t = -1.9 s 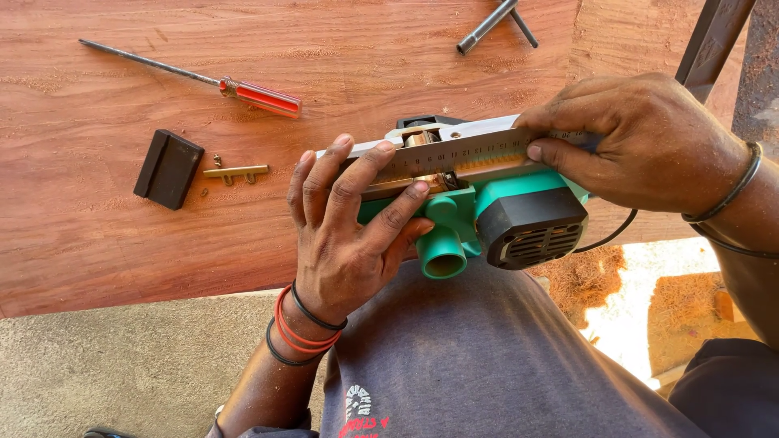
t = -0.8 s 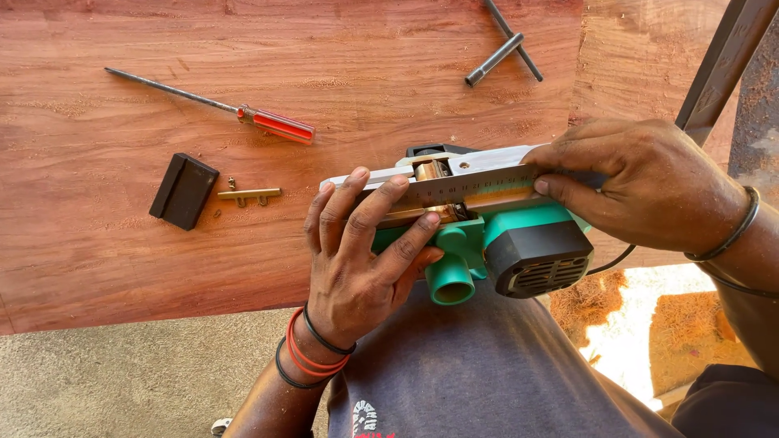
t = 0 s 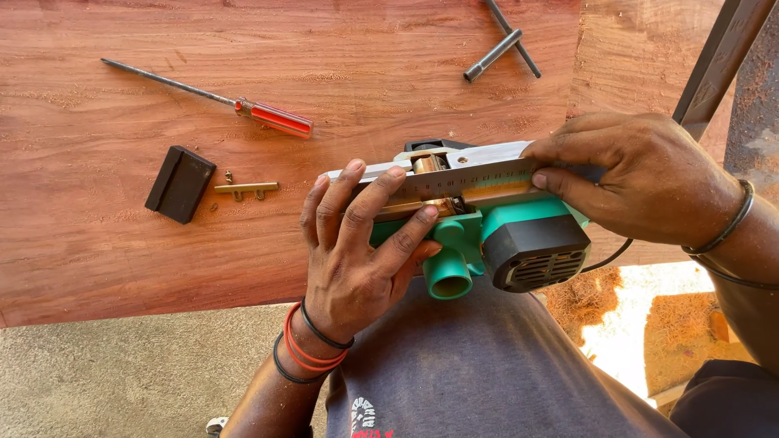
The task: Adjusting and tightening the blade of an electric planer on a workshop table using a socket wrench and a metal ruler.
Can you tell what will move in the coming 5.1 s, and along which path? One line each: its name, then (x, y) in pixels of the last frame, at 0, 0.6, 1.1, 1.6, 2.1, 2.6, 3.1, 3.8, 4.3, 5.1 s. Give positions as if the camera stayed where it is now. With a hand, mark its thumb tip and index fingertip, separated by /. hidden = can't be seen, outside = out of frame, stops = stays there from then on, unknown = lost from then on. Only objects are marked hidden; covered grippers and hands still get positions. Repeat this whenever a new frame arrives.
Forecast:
metal ruler (try square): (525, 172) (512, 137) (505, 134) (503, 136) (501, 136) (501, 136) (501, 135) hidden hidden (660, 73)
right hand: (543, 184)/(533, 156) (535, 145)/(528, 123) (520, 143)/(511, 121) (517, 144)/(511, 123) (518, 145)/(511, 123) (516, 145)/(509, 122) (516, 145)/(509, 122) (521, 144)/(513, 125) (515, 143)/(506, 126) (655, 32)/(644, 27)

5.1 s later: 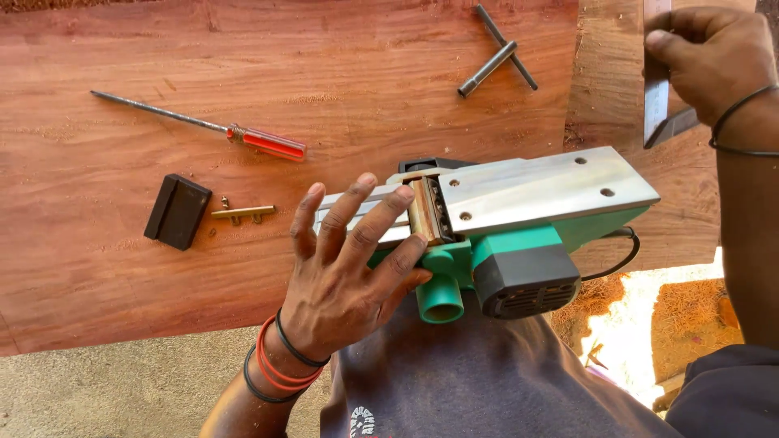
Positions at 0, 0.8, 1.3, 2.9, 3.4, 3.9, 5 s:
green electric planer: (475, 236) (471, 218) (473, 245) (475, 249) stops
metal ruler (try square): (657, 75) (633, 73) (613, 41) stops
T-handle socket wrench: (497, 61) (497, 61) (497, 61) hidden hidden (457, 178) (432, 164)
left hand: (425, 272)/(419, 243) (397, 236)/(385, 184) (427, 168)/(383, 194) (416, 187)/(396, 197) (417, 186)/(396, 197) stops
right hand: (652, 33)/(640, 27) (619, 70)/(647, 61) (613, 53)/(632, 32) unknown

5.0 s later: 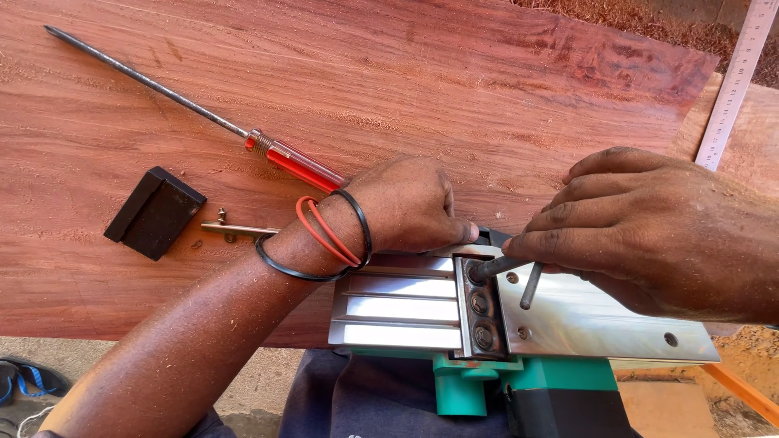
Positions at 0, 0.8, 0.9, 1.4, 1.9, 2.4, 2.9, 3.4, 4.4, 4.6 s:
T-handle socket wrench: (523, 258) (527, 257) (527, 257) (528, 256) (553, 303) (553, 322) (550, 322) (548, 319) (545, 314) (544, 310)
right hand: (557, 268)/(513, 253) (560, 270)/(513, 246) (560, 271)/(518, 246) (565, 273)/(521, 246) (578, 310)/(540, 303) (590, 341)/(538, 328) (582, 343)/(533, 327) (575, 349)/(533, 317) (559, 333)/(533, 297) (558, 330)/(535, 301)

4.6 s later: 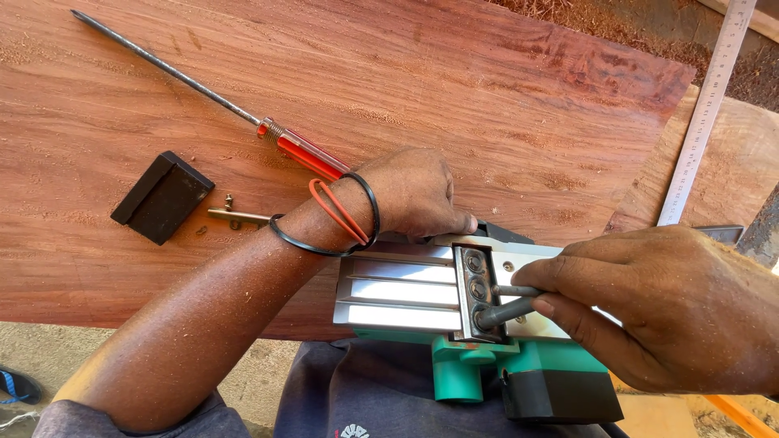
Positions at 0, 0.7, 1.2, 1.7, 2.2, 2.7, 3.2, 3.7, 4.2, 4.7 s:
green electric planer: (516, 324) (519, 324) (521, 323) (517, 321) (511, 322) (506, 322) (504, 323) (506, 321) (511, 319) (531, 342)
T-handle socket wrench: (536, 303) (538, 300) (540, 298) (528, 246) (522, 244) (519, 241) (510, 245) (514, 243) (579, 216) (594, 153)
left hand: (473, 227)/(423, 232) (476, 227)/(425, 233) (474, 227)/(428, 231) (475, 227)/(429, 231) (468, 230)/(421, 233) (463, 229)/(421, 233) (462, 232)/(420, 234) (463, 228)/(421, 230) (464, 203)/(428, 203) (485, 394)/(490, 347)
right hand: (551, 314)/(529, 288) (550, 305)/(531, 275) (558, 302)/(537, 269) (570, 269)/(520, 246) (571, 260)/(512, 254) (548, 258)/(515, 260) (540, 255)/(498, 239) (550, 256)/(507, 231) (591, 237)/(564, 229) (608, 170)/(616, 147)

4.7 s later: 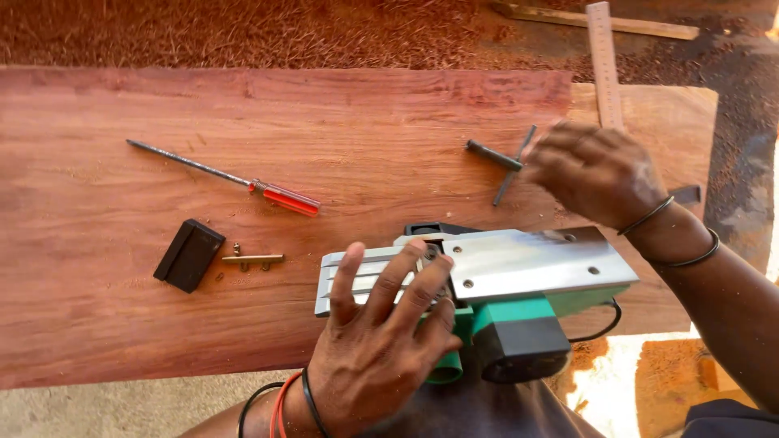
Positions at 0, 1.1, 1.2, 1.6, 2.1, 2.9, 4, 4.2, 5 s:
green electric planer: (478, 299) (475, 287) (473, 289) (481, 295) (479, 290) (481, 286) stops
metal ruler (try square): (611, 116) (652, 183) (599, 217) (532, 234) (524, 229) (524, 225) stops
left hand: (455, 352)/(446, 306) (428, 216)/(411, 224) (426, 218)/(412, 223) (433, 227)/(412, 226) (425, 216)/(400, 216) (425, 206)/(398, 205) stops
right hand: (534, 180)/(531, 162) (657, 217)/(654, 200) (625, 229)/(616, 203) (548, 243)/(544, 222) (541, 235)/(538, 218) (541, 231)/(538, 214) (544, 228)/(540, 210) stops

